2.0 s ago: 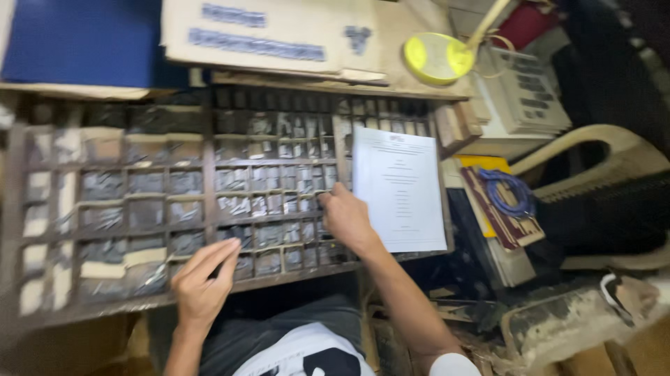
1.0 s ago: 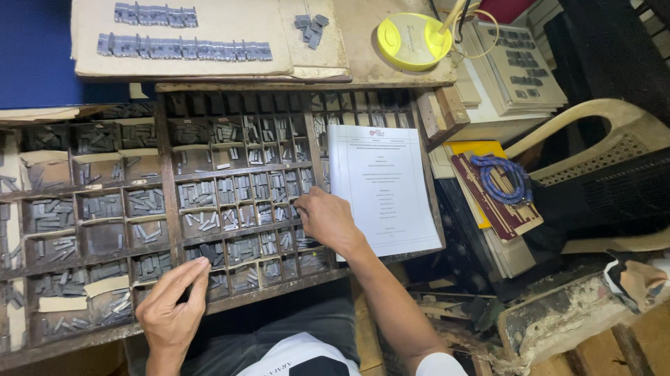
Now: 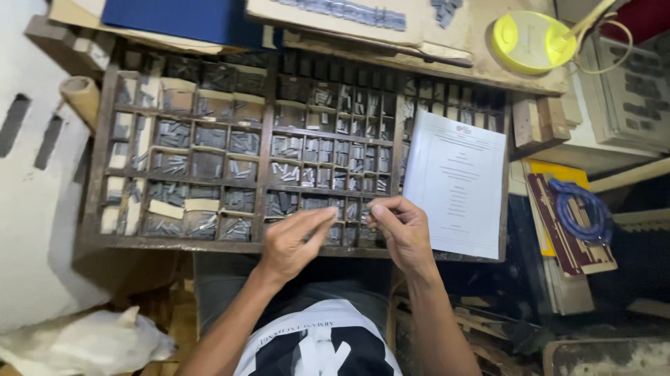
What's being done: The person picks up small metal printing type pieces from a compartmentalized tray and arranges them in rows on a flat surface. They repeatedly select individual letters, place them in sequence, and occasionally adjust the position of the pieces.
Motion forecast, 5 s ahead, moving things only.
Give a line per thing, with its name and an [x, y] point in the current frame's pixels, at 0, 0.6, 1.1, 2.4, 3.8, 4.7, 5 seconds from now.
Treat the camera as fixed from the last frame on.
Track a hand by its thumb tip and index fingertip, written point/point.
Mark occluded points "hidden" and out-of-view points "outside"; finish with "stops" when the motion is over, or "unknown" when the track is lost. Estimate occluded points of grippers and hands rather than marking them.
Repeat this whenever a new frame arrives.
short row of metal type pieces: hidden [339, 219] [324, 209] hidden hidden [309, 227] [295, 239]
left hand: [332, 219]/[338, 214] [335, 221]/[340, 214] [317, 212]/[320, 206] [213, 199]/[216, 190] [205, 215]/[201, 218] [300, 236]/[300, 228] [292, 245]/[294, 236]
right hand: [377, 208]/[374, 208] [345, 218]/[343, 220] [339, 212]/[327, 209] [163, 100]/[162, 98] [148, 144]/[154, 145] [325, 223]/[325, 212] [305, 239]/[304, 232]

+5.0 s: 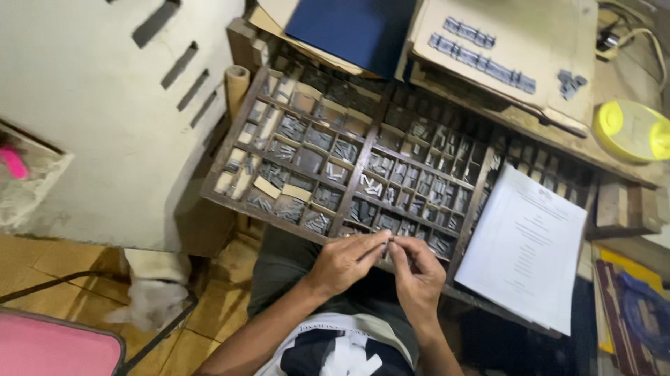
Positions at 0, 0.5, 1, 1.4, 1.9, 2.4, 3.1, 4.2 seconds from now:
short row of metal type pieces: [387, 241] [381, 227] [381, 229] [379, 231] [394, 242] [400, 255] [360, 207] [361, 210]
small metal type piece: hidden hidden hidden [439, 216] [428, 246] hidden hidden hidden
left hand: [385, 245]/[393, 237] [376, 232]/[383, 230] [381, 235]/[386, 219] [380, 234]/[385, 222] [391, 244]/[399, 244] [400, 258]/[409, 243] [360, 210]/[365, 201] [362, 214]/[366, 210]
right hand: [393, 244]/[394, 238] [447, 231]/[444, 224] [433, 218]/[432, 215] [444, 218]/[442, 216] [437, 248]/[438, 241] [405, 250]/[400, 246] [404, 161]/[403, 158] [405, 154]/[408, 145]

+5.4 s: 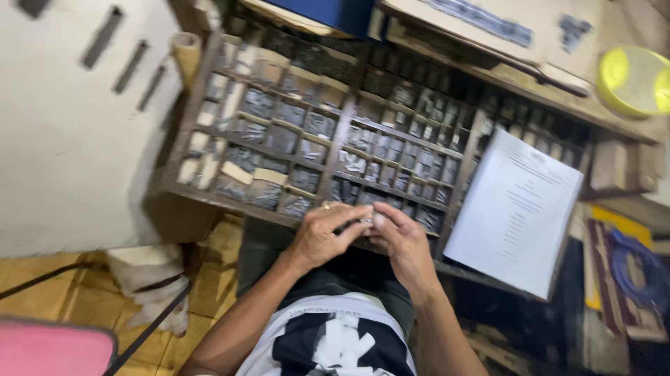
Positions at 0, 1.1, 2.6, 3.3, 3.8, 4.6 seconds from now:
short row of metal type pieces: [366, 219] [310, 219] [366, 225] [371, 228] [371, 230] [320, 211]
left hand: [368, 222]/[373, 209] [310, 220]/[315, 216] [368, 225]/[375, 215] [368, 229]/[377, 221] [369, 232]/[379, 224] [320, 211]/[323, 210]
right hand: [375, 220]/[373, 203] [337, 215]/[343, 220] [395, 223]/[393, 217] [391, 226]/[389, 218] [392, 224]/[377, 230] [372, 277]/[373, 271]

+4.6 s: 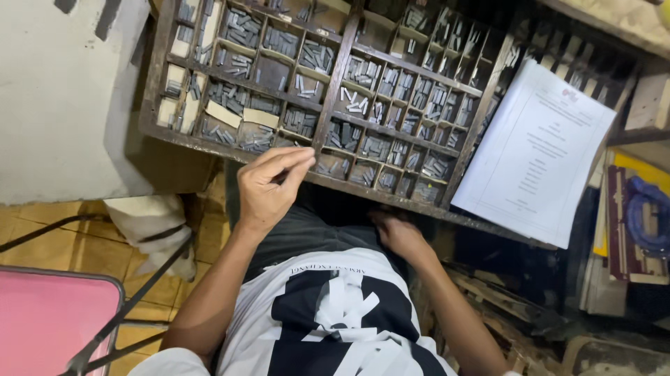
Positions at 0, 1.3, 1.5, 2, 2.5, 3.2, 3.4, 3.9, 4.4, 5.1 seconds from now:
short row of metal type pieces: [312, 158] [349, 178] [379, 189] [402, 200] hidden hidden hidden hidden hidden outside
small metal type piece: hidden [357, 218] [408, 201] [415, 201] hidden hidden hidden hidden hidden hidden
left hand: [313, 158]/[315, 155] [352, 180]/[358, 162] [380, 192]/[394, 179] [402, 203]/[419, 194] [398, 198]/[420, 172] [396, 189]/[414, 171] [400, 186]/[425, 169] [399, 185]/[424, 171] [405, 178]/[420, 152] [361, 142]/[361, 113]
right hand: [372, 228]/[373, 222] [358, 224]/[357, 215] [414, 206]/[412, 196] [418, 207]/[419, 196] [421, 203]/[415, 202] [413, 191]/[419, 179] [428, 186]/[433, 179] [431, 183]/[433, 181] [420, 176]/[427, 170] outside

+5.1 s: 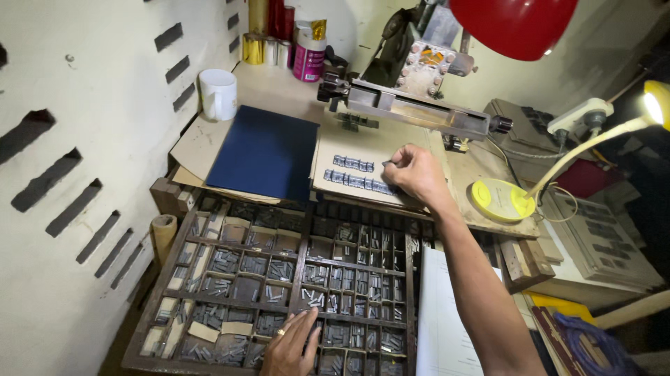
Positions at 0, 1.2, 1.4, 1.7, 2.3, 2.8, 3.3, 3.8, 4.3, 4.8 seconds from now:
flat gray metal spacer: hidden hidden [441, 178] [438, 188] [386, 168] stops
left hand: [320, 334]/[315, 309] [318, 333]/[317, 313] [313, 337]/[313, 318] [314, 339]/[314, 320] [315, 342]/[315, 321] [309, 340]/[312, 328] [315, 332]/[321, 322] [320, 328]/[326, 321] [315, 331]/[315, 324] [315, 329]/[316, 323]
right hand: [388, 174]/[391, 168] [395, 165]/[391, 154] [447, 179]/[438, 187] [436, 192]/[440, 198] [385, 164]/[385, 167] [419, 169]/[413, 171] [387, 324]/[382, 316] [388, 319]/[384, 314] [383, 318]/[377, 314] [382, 320]/[377, 309]

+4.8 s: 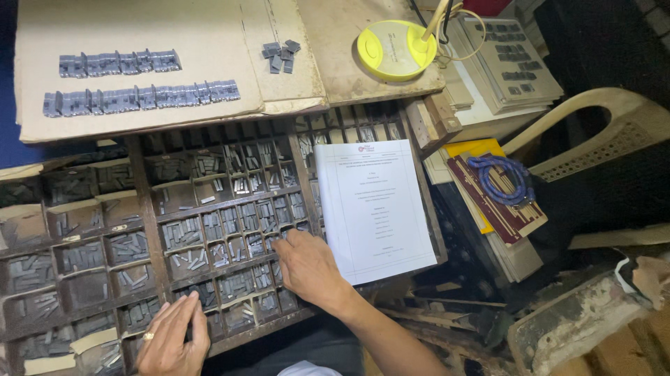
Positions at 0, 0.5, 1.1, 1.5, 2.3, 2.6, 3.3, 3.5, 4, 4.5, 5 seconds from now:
small metal type piece: hidden hidden hidden hidden [256, 276] [128, 320] [41, 351] [36, 357] [67, 362] [140, 362] [78, 366]
small metal type piece: hidden hidden hidden hidden hidden hidden outside [53, 288] [91, 334] [158, 350] hidden
left hand: [199, 301]/[197, 296] [197, 298]/[197, 296] [194, 304]/[197, 295] [201, 309]/[202, 301] [213, 313]/[209, 302] [131, 338]/[115, 327] [54, 360]/[36, 350] [43, 363]/[31, 353] [85, 361]/[58, 358] [145, 373]/[135, 353] outside/[70, 367]
right hand: [283, 254]/[275, 243] [284, 253]/[275, 244] [291, 248]/[280, 239] [297, 243]/[293, 239] [255, 268]/[257, 265] [127, 316]/[143, 322] outside [60, 287]/[53, 284] [96, 341]/[83, 319] [162, 358]/[153, 342] [101, 320]/[99, 314]

